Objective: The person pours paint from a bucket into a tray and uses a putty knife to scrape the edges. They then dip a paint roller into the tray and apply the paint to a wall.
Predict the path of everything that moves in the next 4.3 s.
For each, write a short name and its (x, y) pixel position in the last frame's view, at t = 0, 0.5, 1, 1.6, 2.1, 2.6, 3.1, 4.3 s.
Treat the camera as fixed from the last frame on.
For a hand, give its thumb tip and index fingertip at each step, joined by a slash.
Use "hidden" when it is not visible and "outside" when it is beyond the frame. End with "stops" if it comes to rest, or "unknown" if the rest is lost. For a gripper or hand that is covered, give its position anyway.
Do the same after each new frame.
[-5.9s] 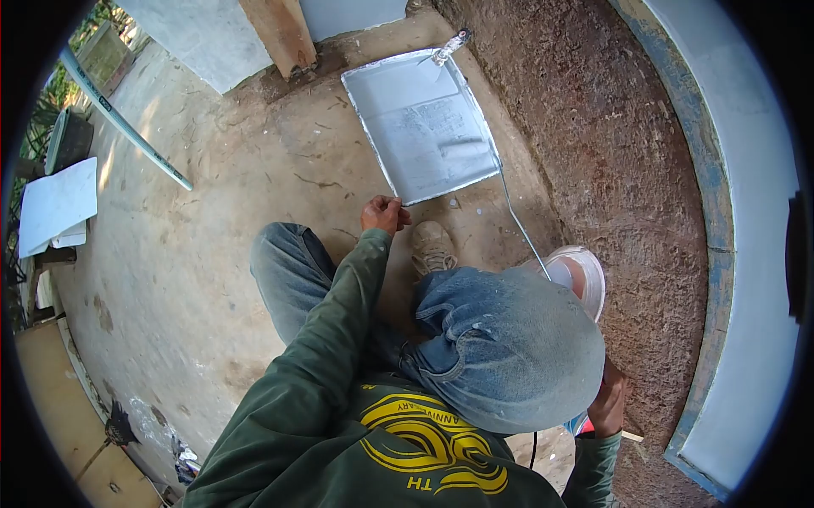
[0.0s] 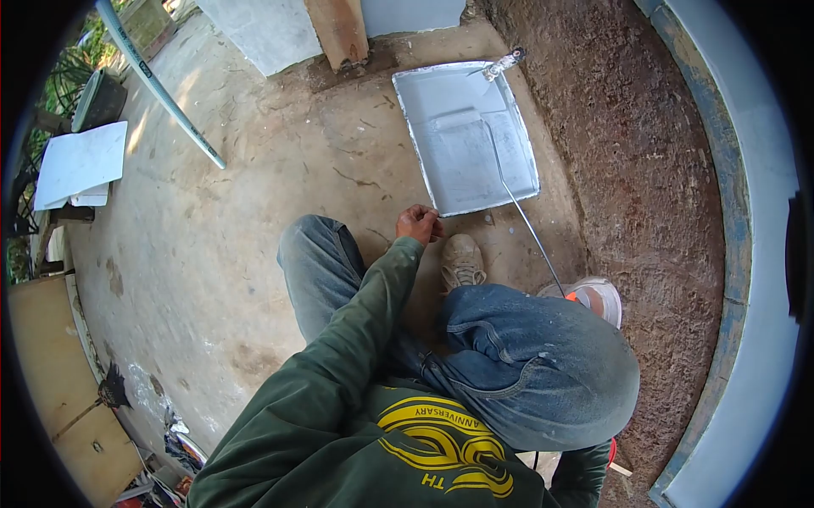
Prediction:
paint roller with orange handle: hidden hidden (549, 255) (535, 203) (537, 241) (539, 249) (543, 238) (516, 43)
left hand: (434, 209)/(434, 214) (435, 210)/(435, 215) (436, 210)/(435, 215) (435, 208)/(434, 214) (436, 210)/(435, 214) (434, 209)/(434, 214) (435, 211)/(434, 215) (409, 179)/(412, 179)

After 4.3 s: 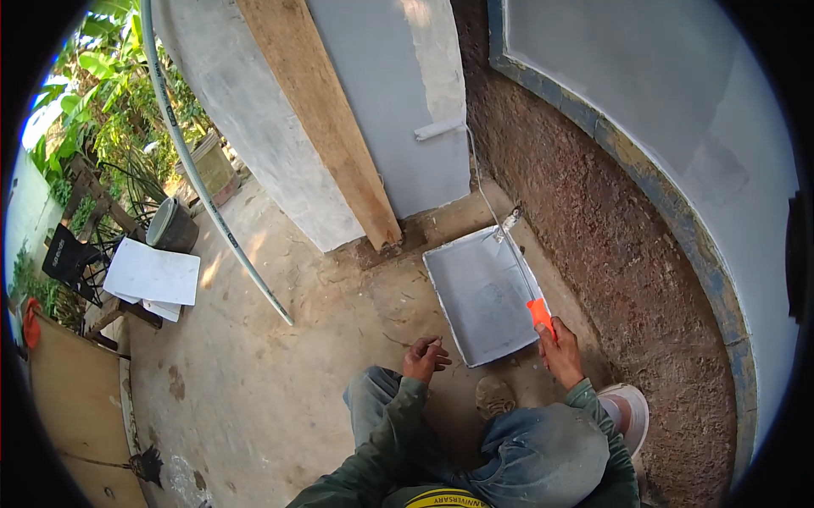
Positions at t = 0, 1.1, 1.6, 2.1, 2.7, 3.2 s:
paint roller with orange handle: (496, 221) (474, 193) (476, 230) (473, 195) (458, 113) (448, 39)
left hand: (437, 341)/(441, 340) (500, 280)/(505, 280) (510, 309)/(509, 309) (511, 294)/(510, 291) (499, 239)/(496, 226) (494, 143)/(498, 147)
right hand: (540, 326)/(542, 334) (523, 284)/(526, 288) (522, 316)/(526, 321) (518, 288)/(523, 293) (507, 221)/(512, 229) (509, 150)/(513, 155)

